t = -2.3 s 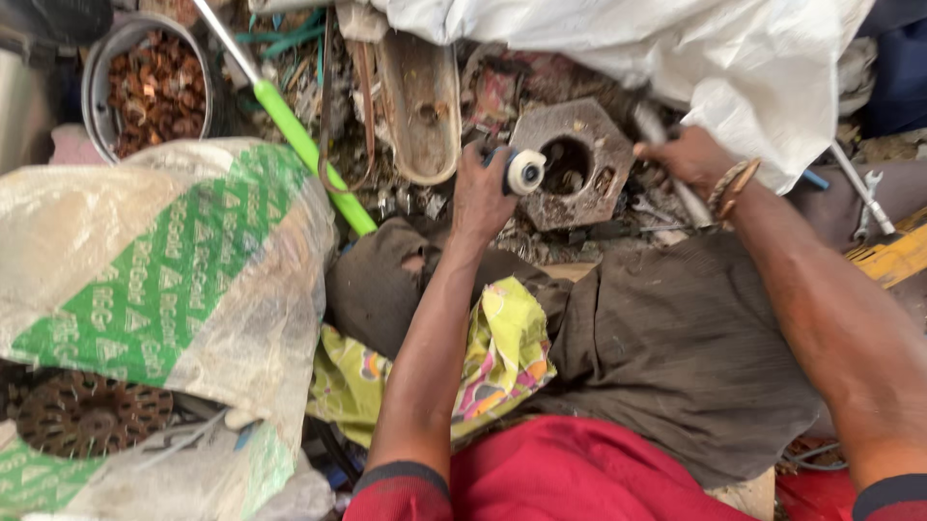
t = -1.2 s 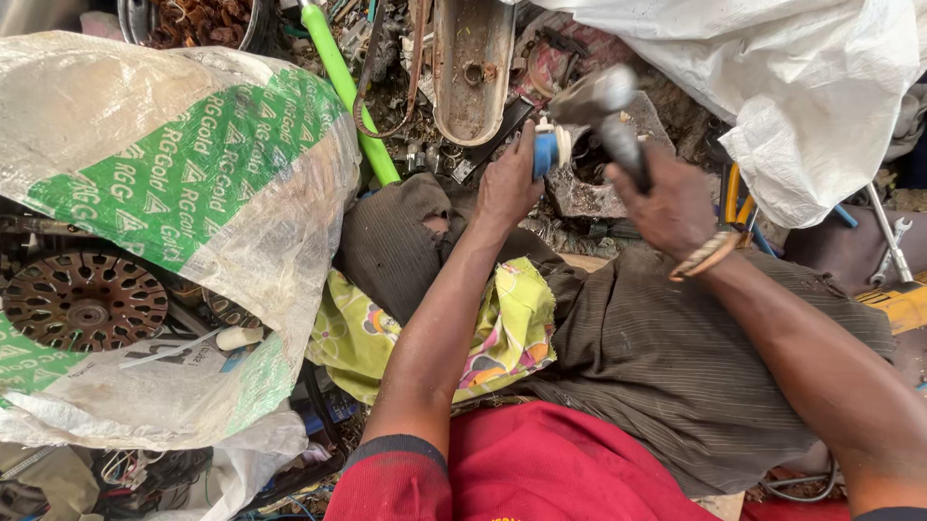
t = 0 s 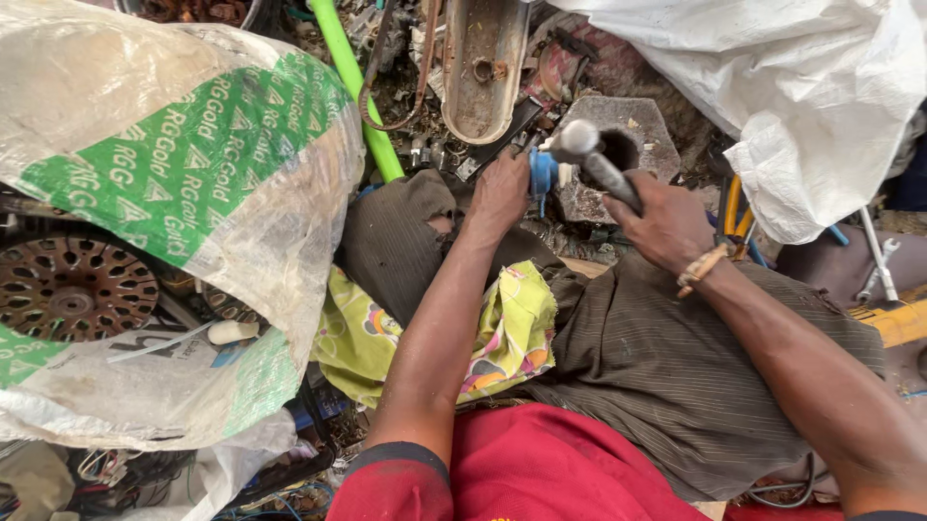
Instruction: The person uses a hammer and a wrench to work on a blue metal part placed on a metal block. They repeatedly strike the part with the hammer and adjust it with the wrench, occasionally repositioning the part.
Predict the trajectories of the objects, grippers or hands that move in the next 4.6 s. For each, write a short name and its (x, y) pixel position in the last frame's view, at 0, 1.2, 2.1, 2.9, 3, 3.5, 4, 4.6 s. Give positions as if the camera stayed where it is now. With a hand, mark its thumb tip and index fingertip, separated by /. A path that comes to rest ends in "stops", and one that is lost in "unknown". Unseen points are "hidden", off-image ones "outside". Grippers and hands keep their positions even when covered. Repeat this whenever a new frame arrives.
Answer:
blue gas regulator: (542, 172) (537, 154) (529, 139) (548, 155) (543, 167) (539, 163) (538, 164) (538, 178)
steel hammer: (604, 171) (649, 131) (597, 123) (626, 120) (674, 108) (723, 83) (725, 99) (813, 114)
white plastic knob: (563, 171) (556, 140) (548, 127) (554, 150) (548, 159) (546, 153) (546, 154) (547, 171)
right hand: (607, 201)/(627, 186) (633, 163)/(669, 159) (593, 170)/(624, 159) (613, 167)/(646, 159) (646, 145)/(672, 148) (668, 133)/(696, 130) (674, 146)/(705, 130) (721, 111)/(756, 97)

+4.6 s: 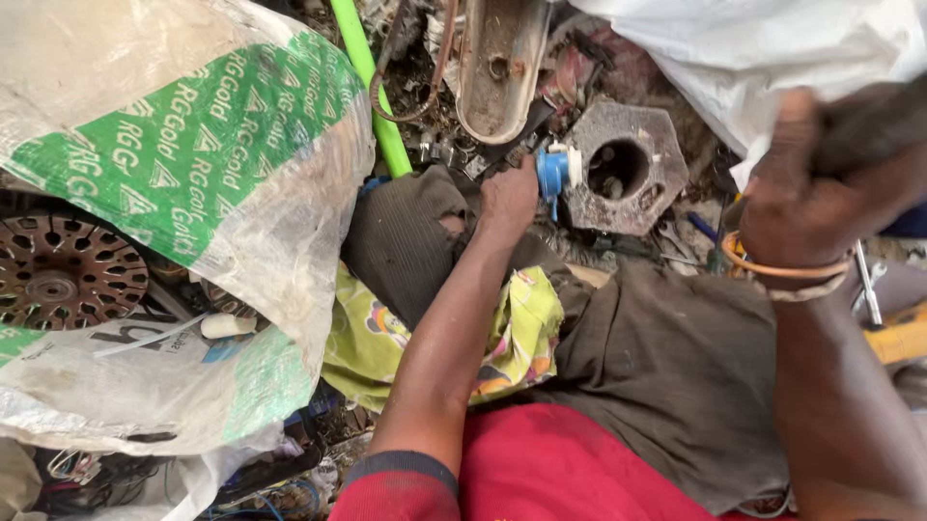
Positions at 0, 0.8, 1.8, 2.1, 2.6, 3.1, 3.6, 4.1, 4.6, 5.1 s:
blue gas regulator: (552, 172) (546, 169) (552, 169) (544, 170) (541, 177) (539, 180) (548, 155) (567, 161) (586, 180) (655, 241)
steel hammer: (862, 133) (687, 145) (660, 118) (649, 173) (717, 115) (680, 189) stops
white plastic knob: (574, 166) (565, 158) (576, 161) (565, 164) (621, 162) (621, 162) (636, 158) hidden hidden hidden
left hand: (521, 180)/(522, 162) (523, 165)/(519, 147) (514, 176)/(511, 164) (514, 179)/(515, 172) (531, 207)/(515, 167) (550, 182)/(517, 170) (561, 140)/(524, 134) (567, 140)/(567, 150) (587, 156)/(586, 144) (692, 233)/(639, 198)
right hand: (776, 122)/(811, 111) (664, 175)/(683, 158) (636, 161)/(670, 115) (626, 195)/(634, 179) (674, 155)/(696, 158) (622, 182)/(636, 179) (612, 168)/(645, 147) (761, 459)/(780, 432) (807, 495)/(824, 456) (663, 272)/(667, 237)

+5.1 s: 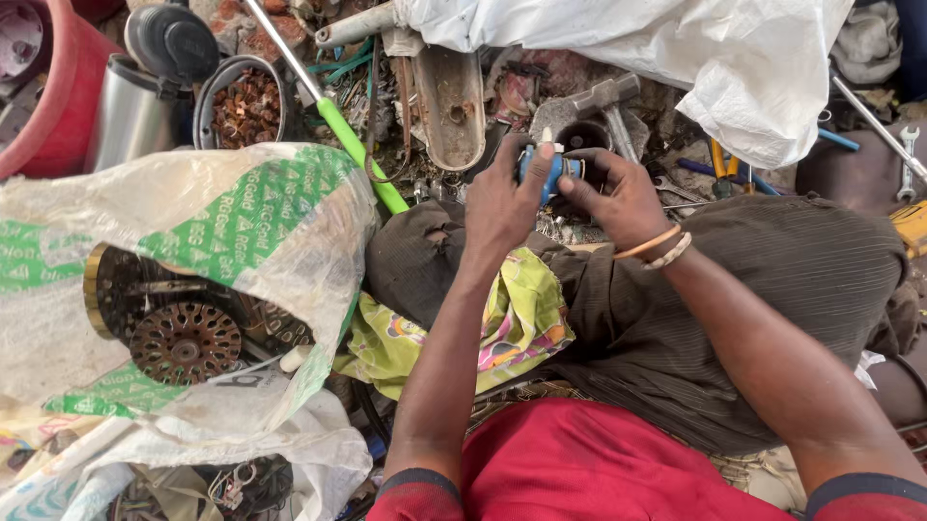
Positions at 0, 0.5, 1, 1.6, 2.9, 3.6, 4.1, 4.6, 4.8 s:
blue gas regulator: (547, 171) (585, 152) (595, 156) (584, 151) (562, 180) (510, 191) (503, 193) (495, 195) (526, 179)
left hand: (547, 149)/(529, 148) (607, 143)/(573, 111) (619, 159)/(589, 105) (596, 140)/(560, 114) (541, 122)/(573, 165) (509, 182)/(483, 167) (428, 257)/(437, 236) (503, 225)/(471, 160) (507, 161)/(521, 153)
right hand: (563, 190)/(566, 165) (628, 151)/(601, 149) (633, 165)/(614, 148) (610, 178)/(604, 151) (584, 195)/(596, 166) (598, 176)/(589, 176) (183, 335)/(142, 252) (544, 187)/(528, 160) (578, 151)/(556, 118)

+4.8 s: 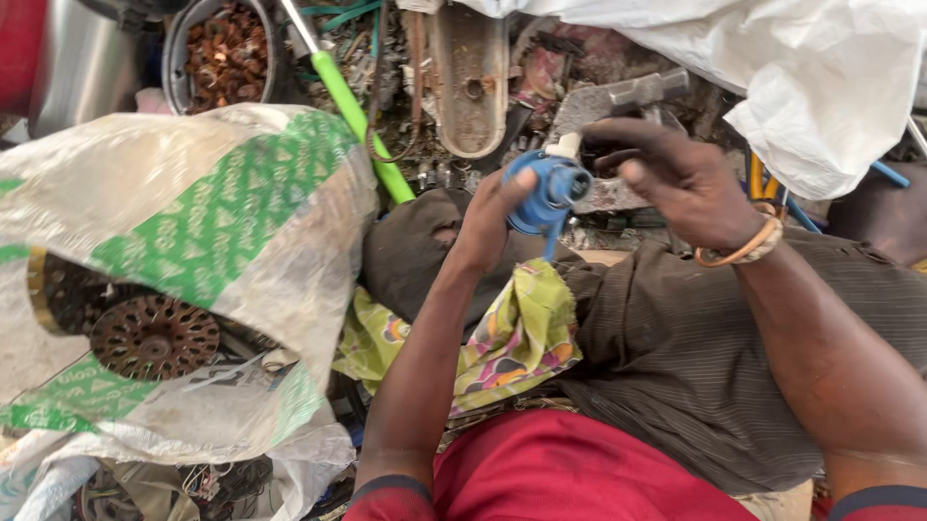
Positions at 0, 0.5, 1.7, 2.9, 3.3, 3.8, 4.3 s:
blue gas regulator: (546, 192) (561, 163) (535, 160) (531, 162) (532, 171) (539, 159) (526, 164)
steel hammer: (655, 116) (655, 116) (648, 116) (595, 155) (594, 166) (582, 141) (610, 131)
left hand: (529, 174)/(543, 159) (499, 139)/(554, 140) (518, 151)/(513, 165) (519, 153)/(511, 174) (513, 155)/(508, 163) (522, 158)/(514, 170) (511, 157)/(507, 164)
right hand: (617, 177)/(596, 134) (595, 149)/(598, 140) (644, 147)/(665, 140) (596, 183)/(632, 178) (589, 183)/(622, 180) (576, 175)/(603, 160) (594, 160)/(616, 155)

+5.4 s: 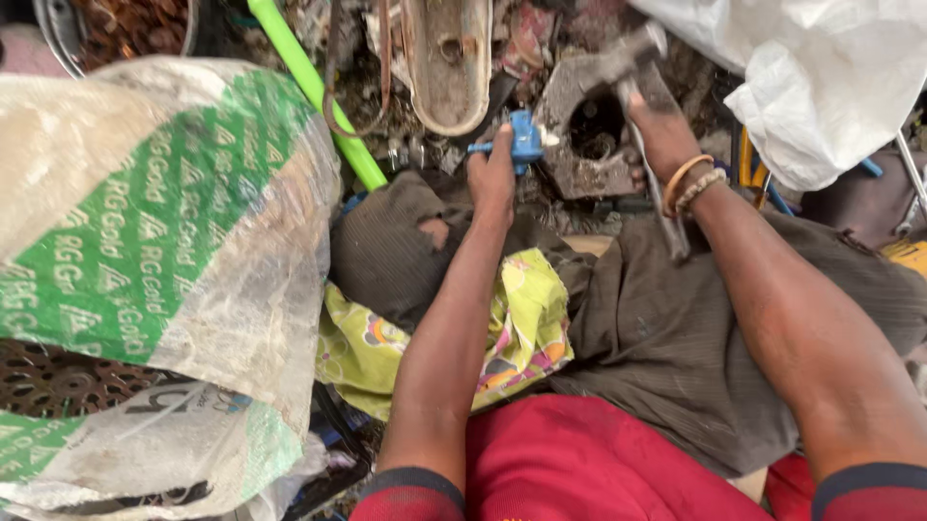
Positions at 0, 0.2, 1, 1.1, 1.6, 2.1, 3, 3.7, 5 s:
blue gas regulator: (523, 139) (523, 134) (520, 137) (522, 136) (522, 134) (523, 139) (516, 148) (500, 115) (657, 205)
steel hammer: (642, 123) (652, 120) (640, 123) (641, 117) (585, 147) (604, 133) (618, 95) (613, 105) hidden
left hand: (502, 125)/(503, 134) (503, 124)/(505, 128) (507, 119)/(502, 133) (510, 121)/(502, 137) (506, 116)/(503, 144) (508, 118)/(500, 133) (489, 135)/(506, 144) (470, 114)/(490, 130) (656, 196)/(634, 116)
right hand: (635, 82)/(633, 124) (633, 112)/(655, 119) (620, 138)/(657, 102) (630, 130)/(655, 115) (575, 157)/(605, 150) (589, 139)/(621, 136) (604, 111)/(634, 110) (604, 200)/(621, 199) (681, 240)/(697, 177)

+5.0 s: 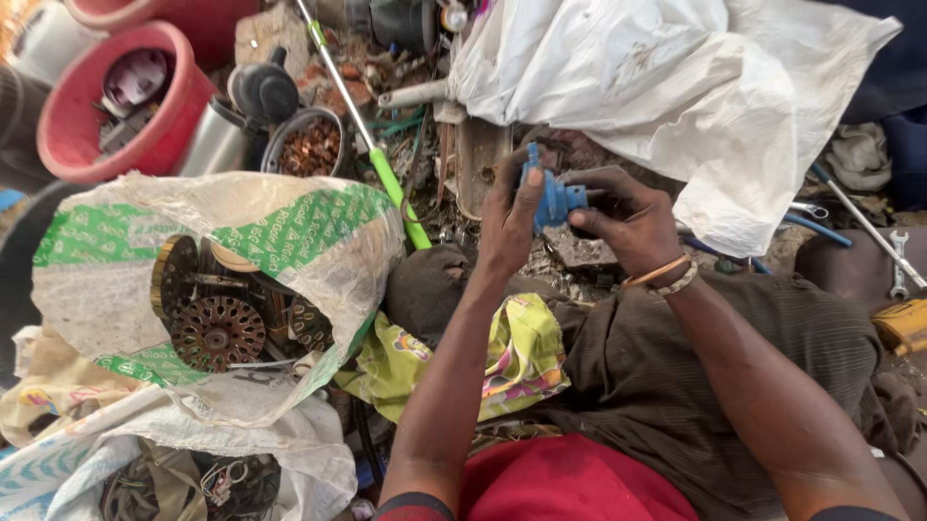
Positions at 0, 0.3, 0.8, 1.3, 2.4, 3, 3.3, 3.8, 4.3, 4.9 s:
blue gas regulator: (552, 197) (546, 209) (569, 185) (558, 202) (590, 202) (579, 214) (593, 237) (539, 221) (543, 217) (560, 212)
left hand: (532, 177)/(539, 154) (506, 170)/(549, 166) (591, 192)/(563, 157) (572, 205)/(548, 175) (569, 172)/(575, 167) (587, 209)/(558, 177) (571, 228)/(581, 213) (517, 203)/(533, 202) (525, 200)/(534, 200) (537, 194)/(547, 189)
right hand: (572, 220)/(575, 182) (571, 245)/(572, 177) (763, 177)/(783, 148) (748, 172)/(759, 161) (607, 243)/(604, 193) (599, 245)/(602, 200) (588, 238)/(602, 199) (741, 184)/(742, 169) unknown

